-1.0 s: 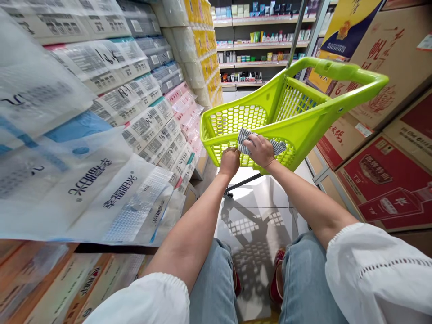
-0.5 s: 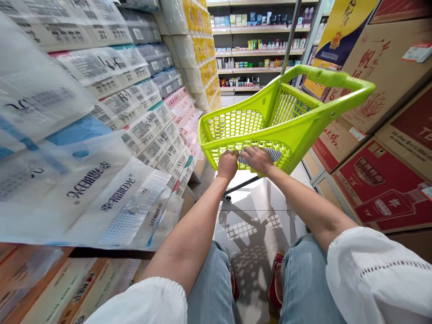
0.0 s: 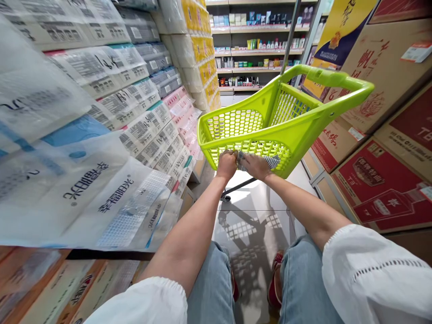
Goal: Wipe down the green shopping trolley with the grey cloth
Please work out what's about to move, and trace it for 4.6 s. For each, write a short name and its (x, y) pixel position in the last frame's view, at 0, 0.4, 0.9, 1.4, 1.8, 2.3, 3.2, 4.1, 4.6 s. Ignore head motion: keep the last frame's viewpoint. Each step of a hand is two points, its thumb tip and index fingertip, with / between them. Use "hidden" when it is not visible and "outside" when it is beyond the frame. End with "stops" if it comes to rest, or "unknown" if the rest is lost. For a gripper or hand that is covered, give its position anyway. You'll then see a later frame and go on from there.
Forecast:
green shopping trolley: (268, 128) (267, 127) (266, 126) (264, 127) (258, 128) stops
grey striped cloth: (259, 162) (260, 149) (265, 147) (263, 148) (253, 161) (252, 148) (255, 144) (261, 143) (262, 158)
left hand: (236, 157)/(239, 156) (237, 155)/(237, 156) (247, 156)/(249, 158) (242, 155)/(242, 156) (229, 157)/(233, 156) (229, 155)/(232, 157) (231, 153)/(233, 154) (241, 157)/(243, 154) (241, 155)/(244, 156)
right hand: (246, 163)/(241, 161) (247, 151)/(244, 144) (252, 151)/(250, 142) (249, 150)/(245, 142) (238, 163)/(235, 160) (237, 149)/(233, 144) (239, 143)/(236, 138) (246, 143)/(243, 136) (250, 162)/(246, 158)

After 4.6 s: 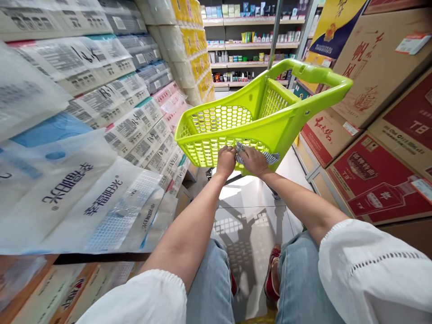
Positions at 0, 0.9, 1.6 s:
grey striped cloth: (257, 155) (263, 165) (262, 142)
left hand: (235, 153)/(238, 153) (235, 151)/(238, 151) (244, 156)/(246, 152)
right hand: (244, 159)/(240, 156) (243, 168)/(241, 167) (250, 142)/(245, 136)

